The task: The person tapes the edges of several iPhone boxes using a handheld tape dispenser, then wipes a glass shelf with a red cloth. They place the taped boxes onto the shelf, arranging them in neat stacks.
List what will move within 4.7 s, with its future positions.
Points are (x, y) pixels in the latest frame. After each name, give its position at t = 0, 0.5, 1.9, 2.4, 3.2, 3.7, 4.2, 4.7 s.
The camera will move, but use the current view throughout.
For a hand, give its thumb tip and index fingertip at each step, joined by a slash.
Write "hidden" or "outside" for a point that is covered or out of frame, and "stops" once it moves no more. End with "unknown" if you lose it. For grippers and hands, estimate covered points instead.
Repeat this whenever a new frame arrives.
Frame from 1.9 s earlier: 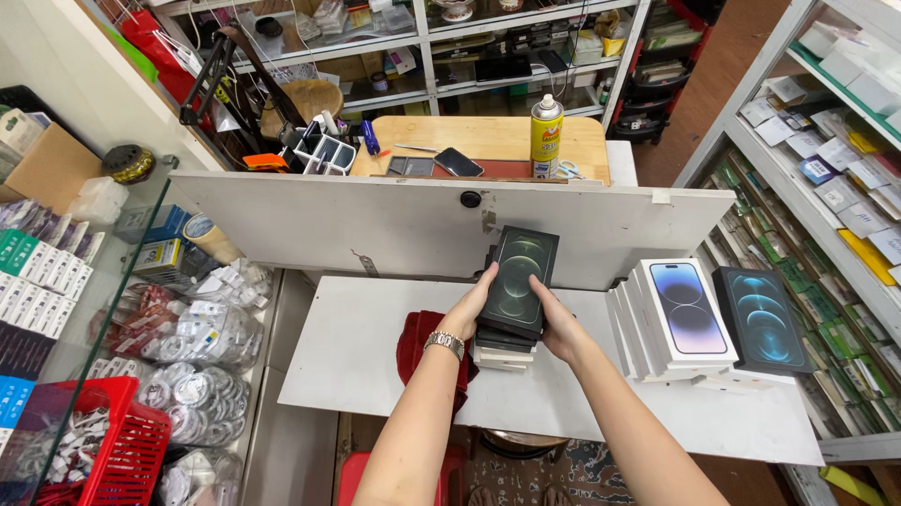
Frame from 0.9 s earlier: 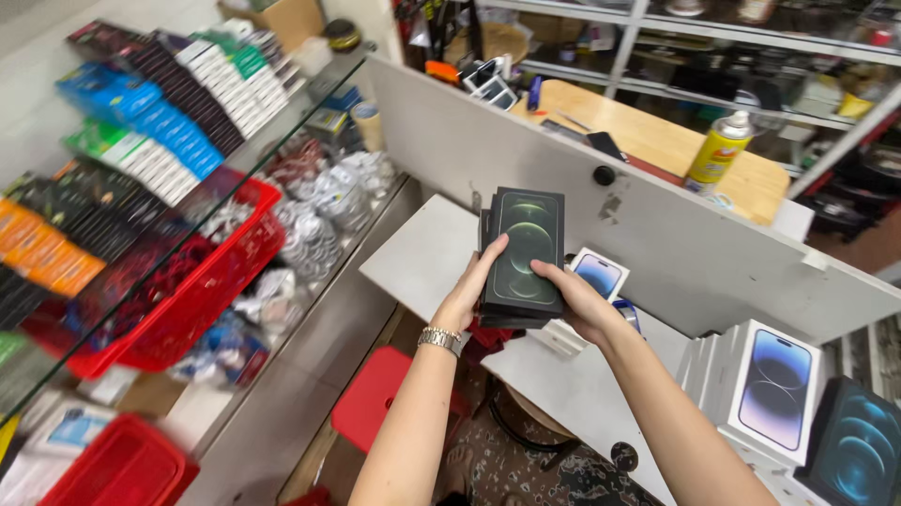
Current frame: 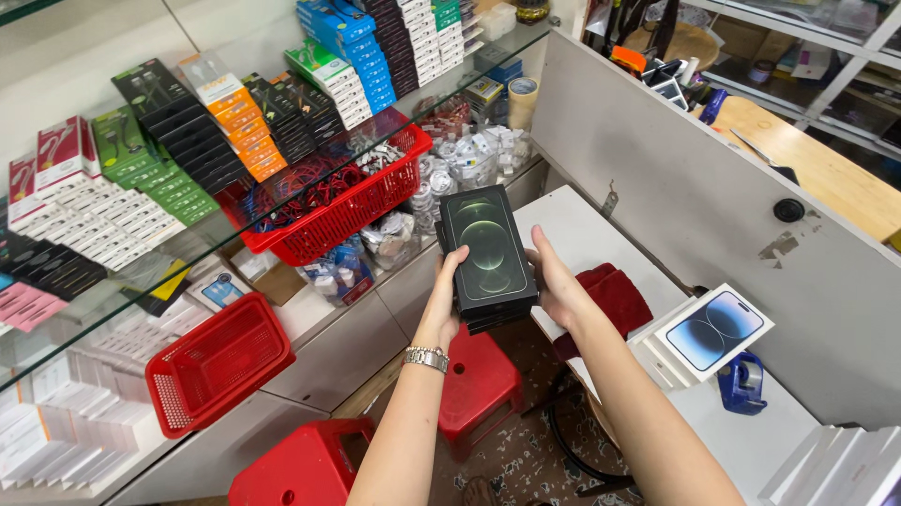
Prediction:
stack of black iPhone boxes: (487, 257) (534, 251) (365, 317) (252, 387) (207, 351) (175, 337) (184, 329) (66, 282)
left hand: (462, 247)/(462, 243) (511, 238)/(495, 243) (307, 349)/(301, 336) (167, 436)/(200, 398) (97, 392)/(149, 370) (60, 383)/(123, 361) (69, 353)/(137, 334) outside/(18, 277)
right hand: (535, 228)/(506, 252) (565, 332)/(599, 292) (399, 273)/(367, 294) (284, 336)/(267, 362) (232, 296)/(229, 318) (199, 286)/(201, 308) (212, 276)/(204, 303) (117, 238)/(120, 263)

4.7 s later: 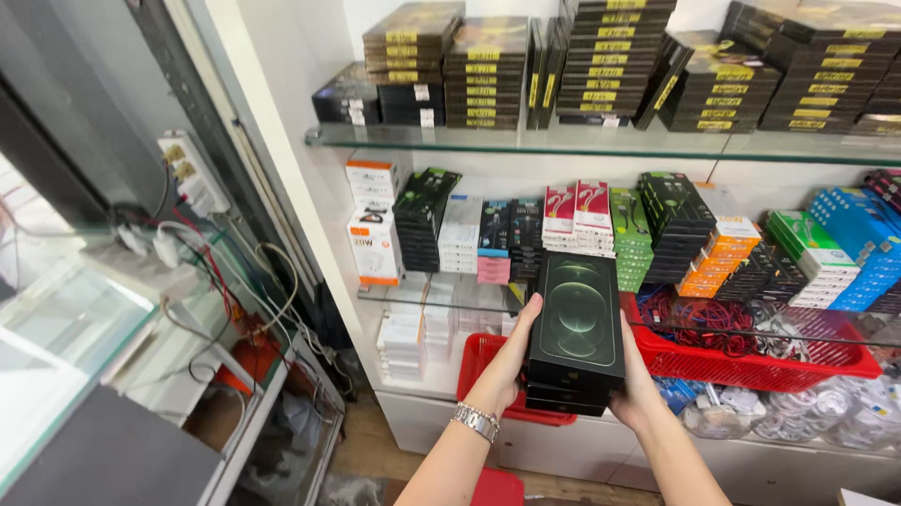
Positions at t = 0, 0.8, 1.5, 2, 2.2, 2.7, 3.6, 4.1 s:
stack of black iPhone boxes: (577, 330) (685, 274) (867, 201) outside outside outside outside outside
left hand: (536, 301)/(544, 305) (639, 189)/(663, 233) (827, 59)/(842, 125) outside outside outside outside outside
right hand: (626, 318)/(588, 322) (759, 251)/(713, 267) outside outside outside outside outside outside

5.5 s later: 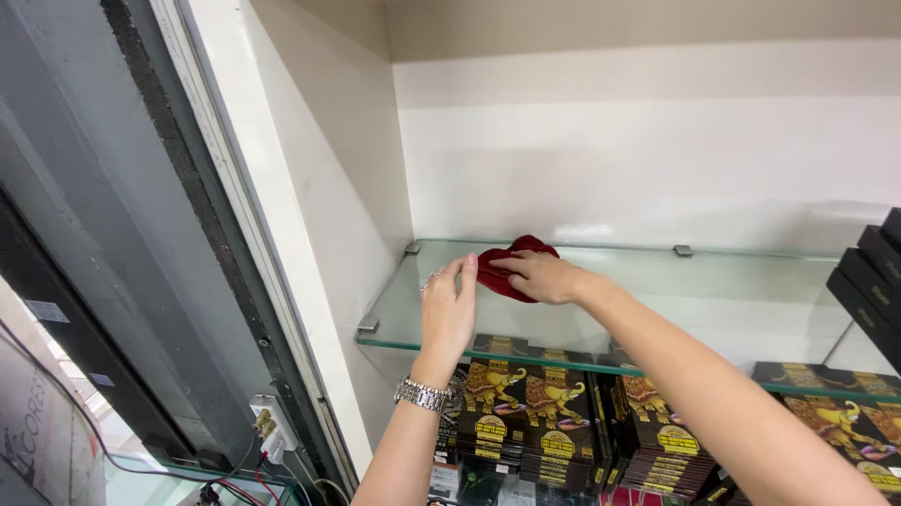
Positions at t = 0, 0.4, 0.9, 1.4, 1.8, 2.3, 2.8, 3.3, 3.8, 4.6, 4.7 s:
red cloth: (517, 267) (511, 256) (449, 292) (605, 268) (804, 272) outside (722, 273) (719, 248) (494, 272) (860, 251) (838, 253)
left hand: (470, 258)/(467, 262) (416, 273)/(427, 271) (388, 259)/(410, 253) (547, 224)/(552, 237) (725, 251)/(704, 251) (880, 257)/(845, 256) (697, 200)/(674, 210) (600, 244)/(586, 247) (465, 212)/(470, 222) (702, 236)/(679, 241) (738, 243)/(715, 246)
right hand: (523, 271)/(510, 249) (486, 273)/(483, 254) (430, 325)/(420, 302) (592, 288)/(580, 264) (748, 295)/(735, 269) outside (716, 299)/(685, 277) (672, 247)/(683, 240) (464, 308)/(460, 292) (774, 256)/(777, 235) (773, 260)/(780, 239)

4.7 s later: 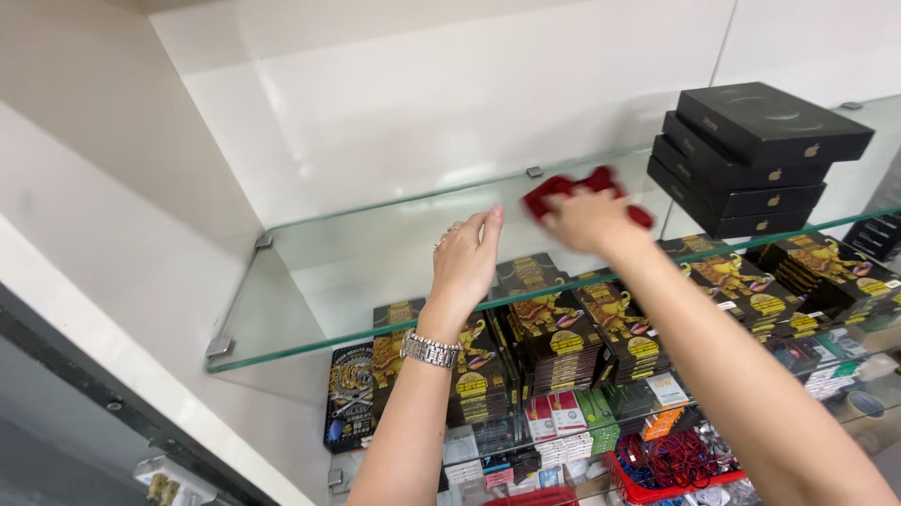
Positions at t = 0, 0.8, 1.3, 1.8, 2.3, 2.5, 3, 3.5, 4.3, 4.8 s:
red cloth: (580, 200) (617, 201) (593, 220) (646, 226) (825, 180) (863, 210) (801, 184) (783, 150) (783, 150) hidden
left hand: (495, 215)/(489, 218) (593, 196)/(562, 187) (579, 181)/(558, 178) (614, 174)/(598, 173) (801, 229)/(792, 249) (792, 239)/(783, 251) (815, 252)/(799, 250) (893, 304)/(886, 309) outside outside
right hand: (540, 218)/(544, 196) (589, 222)/(593, 203) (571, 236)/(573, 220) (635, 245)/(626, 228) (833, 192)/(851, 165) (856, 203)/(868, 169) (831, 139)/(830, 115) outside outside outside

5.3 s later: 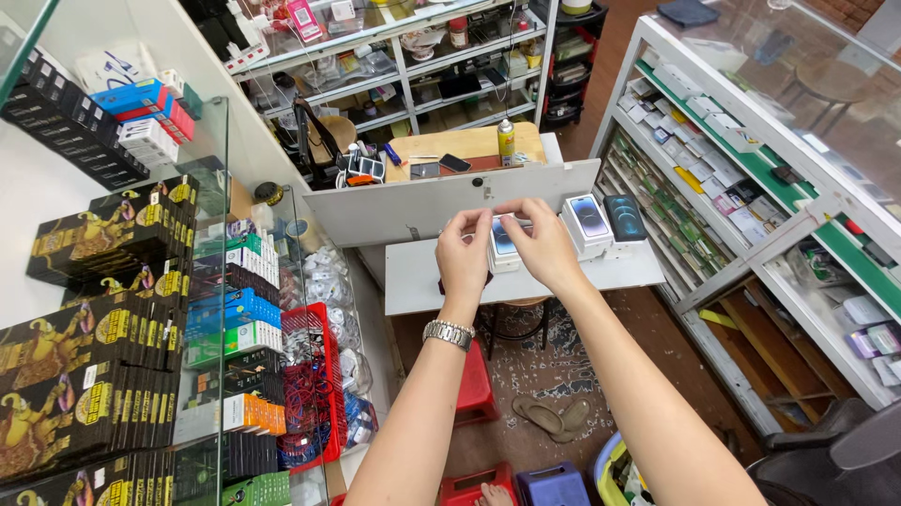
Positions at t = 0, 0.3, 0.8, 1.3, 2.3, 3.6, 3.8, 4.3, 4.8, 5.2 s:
stack of white iPhone boxes: (503, 242) (503, 242) (503, 242) (503, 242) (503, 242) (477, 234) (462, 234) (422, 315) (420, 423) (419, 461)
left hand: (488, 212)/(487, 215) (474, 224)/(474, 226) (487, 241)/(487, 239) (503, 257)/(501, 256) (518, 221)/(506, 215) (466, 242)/(470, 249) (452, 242)/(456, 243) (424, 336)/(420, 326) (432, 447)/(420, 438) (434, 489)/(421, 473)
right hand: (505, 218)/(502, 209) (494, 227)/(491, 218) (497, 250)/(494, 241) (525, 267)/(520, 258) (536, 229)/(536, 226) (482, 228)/(477, 237) (469, 227)/(461, 236) (433, 303)/(426, 316) (433, 409)/(429, 424) (431, 449)/(432, 463)

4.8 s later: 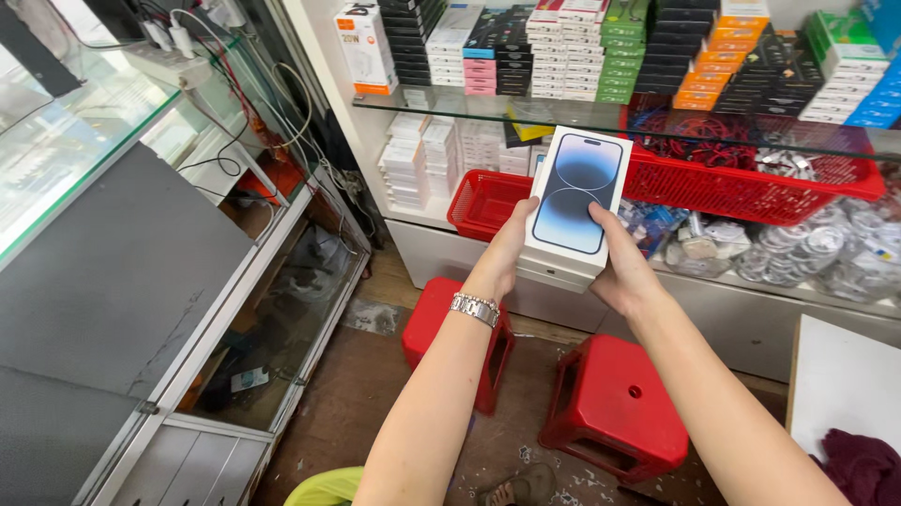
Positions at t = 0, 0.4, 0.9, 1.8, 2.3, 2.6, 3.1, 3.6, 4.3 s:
stack of white iPhone boxes: (576, 205) (528, 192) (527, 180) (493, 14) outside outside outside outside outside
left hand: (534, 197)/(554, 212) (482, 188)/(509, 200) (482, 171)/(509, 186) outside/(481, 9) outside outside outside outside outside
right hand: (593, 205)/(570, 206) (533, 186)/(515, 195) (532, 169)/(516, 179) outside/(489, 11) outside outside outside outside unknown

